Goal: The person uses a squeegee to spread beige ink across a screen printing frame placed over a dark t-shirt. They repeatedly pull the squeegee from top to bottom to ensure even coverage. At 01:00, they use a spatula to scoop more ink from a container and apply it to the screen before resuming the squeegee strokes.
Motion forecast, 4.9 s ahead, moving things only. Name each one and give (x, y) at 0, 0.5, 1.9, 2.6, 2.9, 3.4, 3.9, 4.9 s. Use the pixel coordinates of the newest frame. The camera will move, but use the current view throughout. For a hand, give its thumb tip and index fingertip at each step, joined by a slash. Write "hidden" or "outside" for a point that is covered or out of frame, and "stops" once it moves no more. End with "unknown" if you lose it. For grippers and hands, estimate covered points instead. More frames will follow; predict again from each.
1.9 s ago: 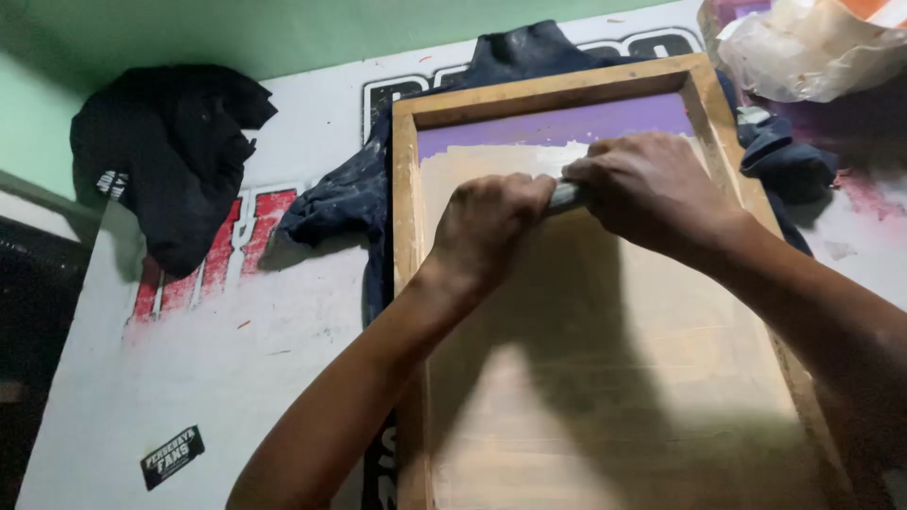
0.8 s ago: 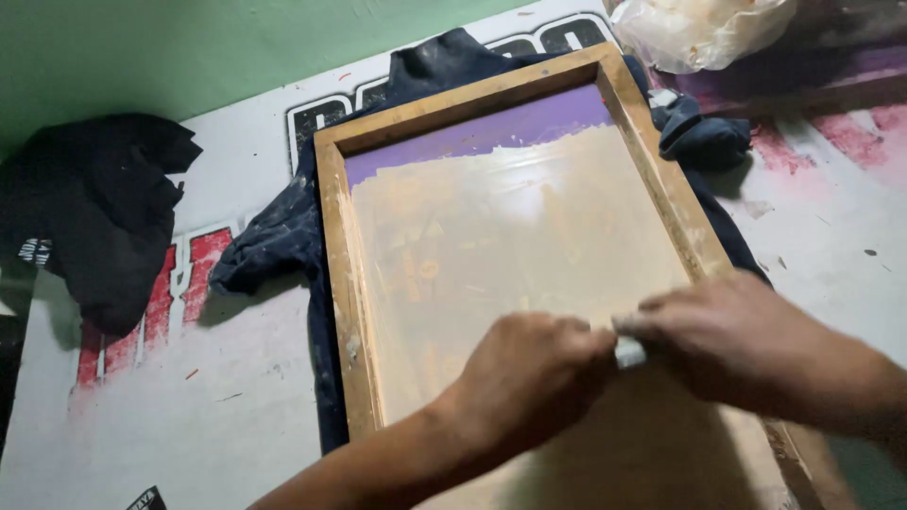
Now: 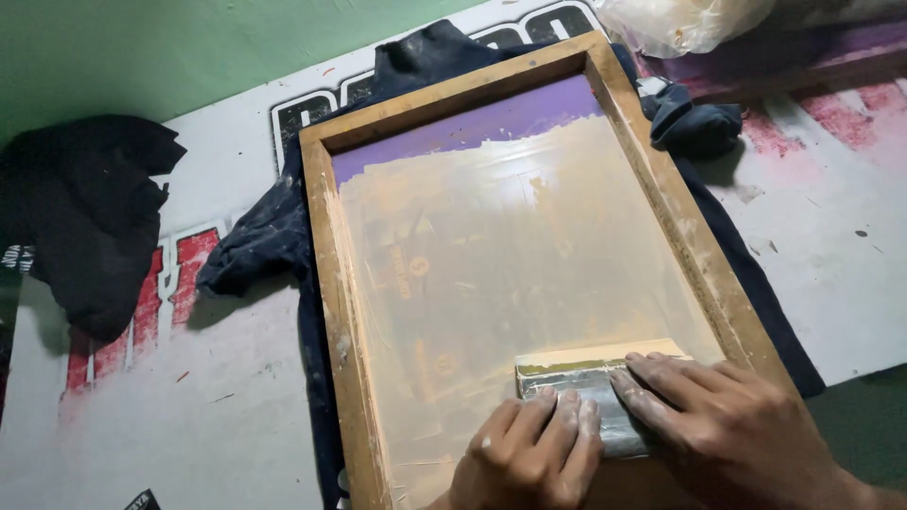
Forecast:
metal squeegee with yellow blade: (602, 401) (576, 227) (565, 243) (566, 260) (568, 263) (616, 211) (623, 212) (576, 212)
left hand: (594, 422)/(589, 417) (481, 251)/(438, 182) (500, 302)/(524, 278) (456, 278)/(478, 249) (453, 271)/(465, 248) (394, 301)/(406, 253) (423, 308)/(398, 239) (520, 359)/(495, 296)
right hand: (656, 416)/(620, 380) (602, 218)/(566, 200) (586, 230)/(561, 196) (587, 248)/(560, 209) (584, 253)/(559, 214) (649, 204)/(625, 151) (658, 207)/(633, 149) (592, 255)/(572, 183)

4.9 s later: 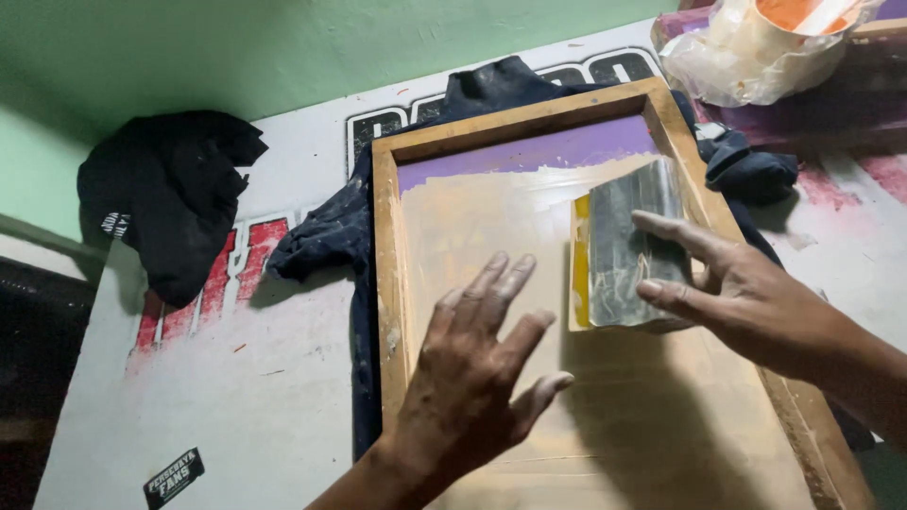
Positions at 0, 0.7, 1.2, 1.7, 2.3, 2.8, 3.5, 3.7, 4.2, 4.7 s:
metal squeegee with yellow blade: (628, 248) (577, 292) (517, 217) (473, 221) (585, 352) (647, 412) (663, 292) (709, 414) (617, 195) (686, 405)
left hand: (564, 379)/(547, 317) (534, 332)/(548, 287) (475, 227)/(487, 178) (474, 237)/(458, 215) (565, 345)/(562, 344) (624, 399)/(621, 388) (642, 280)/(629, 283) (681, 409)/(669, 412) (635, 211)/(590, 186) (661, 388)/(649, 404)
right hand: (641, 289)/(625, 220) (635, 303)/(596, 239) (538, 212)/(546, 189) (497, 227)/(514, 216) (605, 347)/(599, 345) (666, 406)/(644, 397) (660, 303)/(656, 285) (733, 412)/(670, 383) (623, 205)/(625, 198) (712, 400)/(665, 379)

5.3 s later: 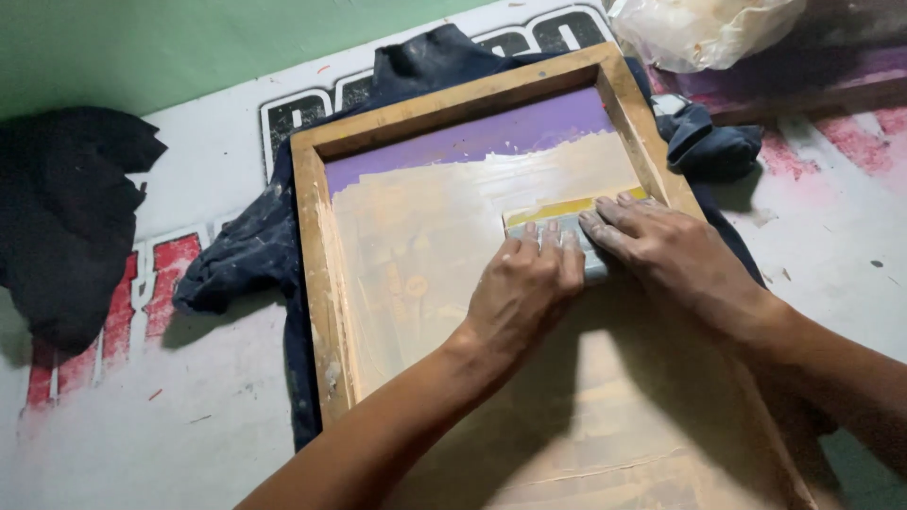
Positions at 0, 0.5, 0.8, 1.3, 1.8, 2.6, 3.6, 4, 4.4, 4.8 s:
metal squeegee with yellow blade: (584, 239) (642, 339) (575, 174) (636, 318) (622, 242) (652, 350) (650, 339) (591, 260) (639, 306) (588, 190)
left hand: (563, 253)/(563, 247) (636, 371)/(594, 350) (557, 188)/(545, 174) (619, 318)/(603, 316) (621, 244)/(585, 233) (668, 388)/(612, 345) (664, 372)/(616, 338) (559, 273)/(575, 264) (641, 341)/(596, 306) (610, 213)/(554, 186)
right hand: (628, 252)/(589, 222) (686, 347)/(621, 318) (592, 208)/(591, 173) (631, 318)/(615, 294) (621, 240)/(595, 200) (662, 382)/(629, 319) (655, 352)/(624, 303) (624, 274)/(589, 238) (668, 315)/(604, 285) (571, 214)/(599, 187)

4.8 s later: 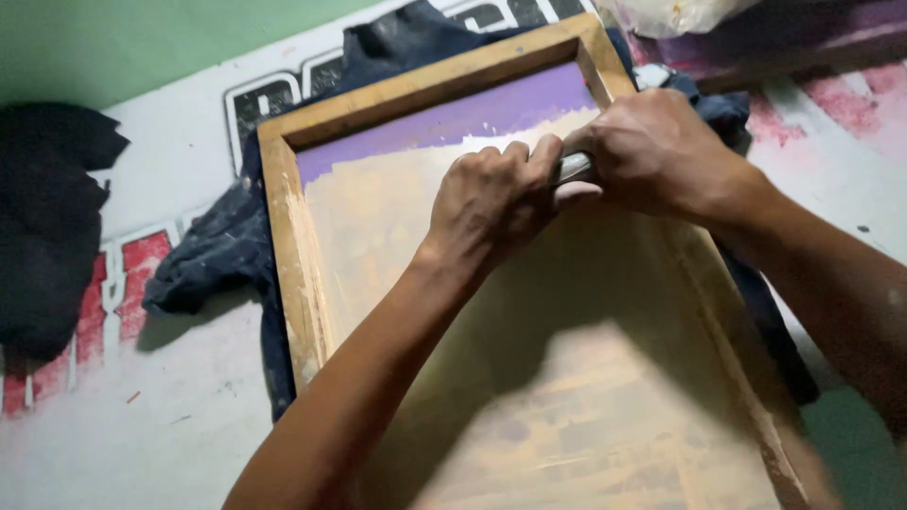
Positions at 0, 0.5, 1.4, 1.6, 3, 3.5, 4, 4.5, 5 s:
metal squeegee with yellow blade: (572, 169) (643, 302) (570, 164) (572, 175) (502, 195) (582, 418) (518, 334) (510, 257) (561, 387)
left hand: (595, 192)/(536, 166) (644, 318)/(610, 294) (536, 182)/(535, 159) (571, 198)/(534, 183) (459, 216)/(472, 193) (554, 420)/(535, 429) (485, 357)/(482, 355) (482, 276)/(480, 249) (531, 420)/(514, 403)
right hand: (557, 195)/(585, 165) (635, 302)/(615, 260) (594, 178)/(580, 158) (577, 182)/(565, 162) (542, 209)/(540, 193) (592, 412)/(568, 384) (553, 317)/(544, 324) (541, 250)/(543, 248) (600, 372)/(584, 368)

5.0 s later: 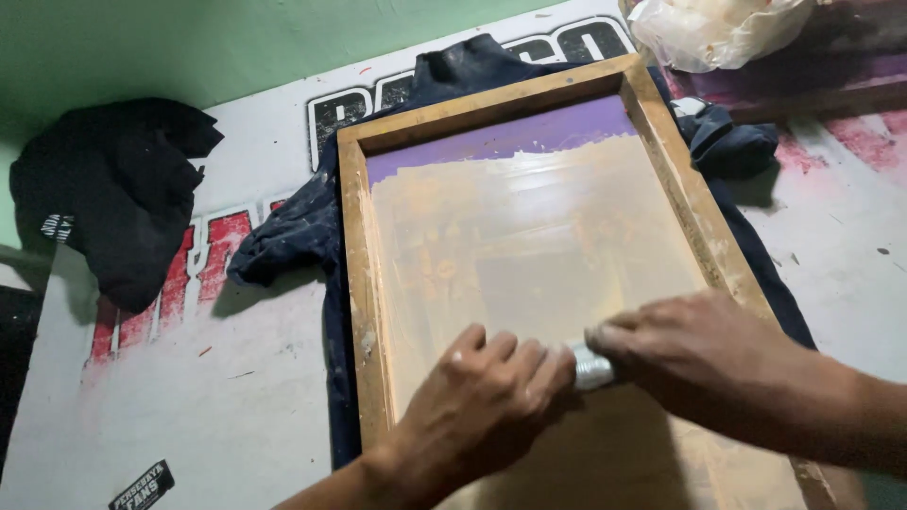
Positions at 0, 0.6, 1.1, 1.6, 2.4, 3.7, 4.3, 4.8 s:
metal squeegee with yellow blade: (590, 366) (564, 397) (487, 228) (472, 298) (423, 235) (465, 231) (482, 300) (522, 251)
left hand: (564, 382)/(547, 371) (557, 420)/(531, 412) (468, 251)/(457, 228) (470, 317)/(439, 305) (408, 260)/(396, 238) (449, 249)/(439, 233) (479, 327)/(448, 311) (513, 269)/(482, 255)
right hand: (626, 359)/(610, 358) (604, 392)/(599, 394) (526, 220)/(531, 223) (515, 281)/(503, 284) (453, 233)/(454, 224) (499, 223)/(503, 226) (526, 290)/(513, 293) (550, 246)/(535, 245)

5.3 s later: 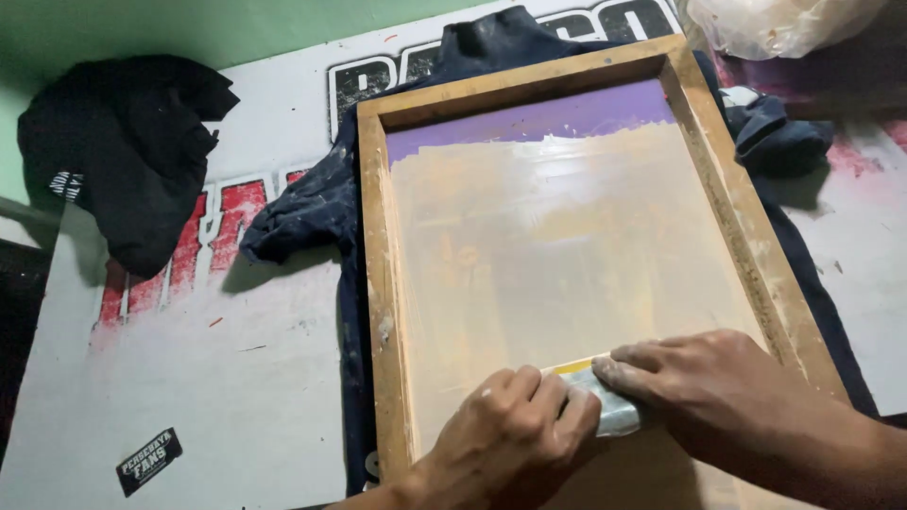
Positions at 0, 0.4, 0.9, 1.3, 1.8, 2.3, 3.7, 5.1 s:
metal squeegee with yellow blade: (602, 398) (582, 253) (653, 326) (667, 336) (648, 203) (685, 325) (688, 367) (671, 363)
left hand: (586, 402)/(568, 417) (573, 264)/(544, 251) (640, 340)/(612, 320) (624, 344)/(629, 332) (633, 216)/(615, 206) (659, 339)/(640, 332) (665, 392)/(650, 386) (664, 373)/(650, 389)
right hand: (641, 393)/(600, 369) (616, 248)/(594, 248) (673, 329)/(629, 296) (703, 335)/(652, 321) (674, 213)/(642, 177) (708, 317)/(657, 295) (765, 385)/(677, 340) (713, 370)/(681, 334)

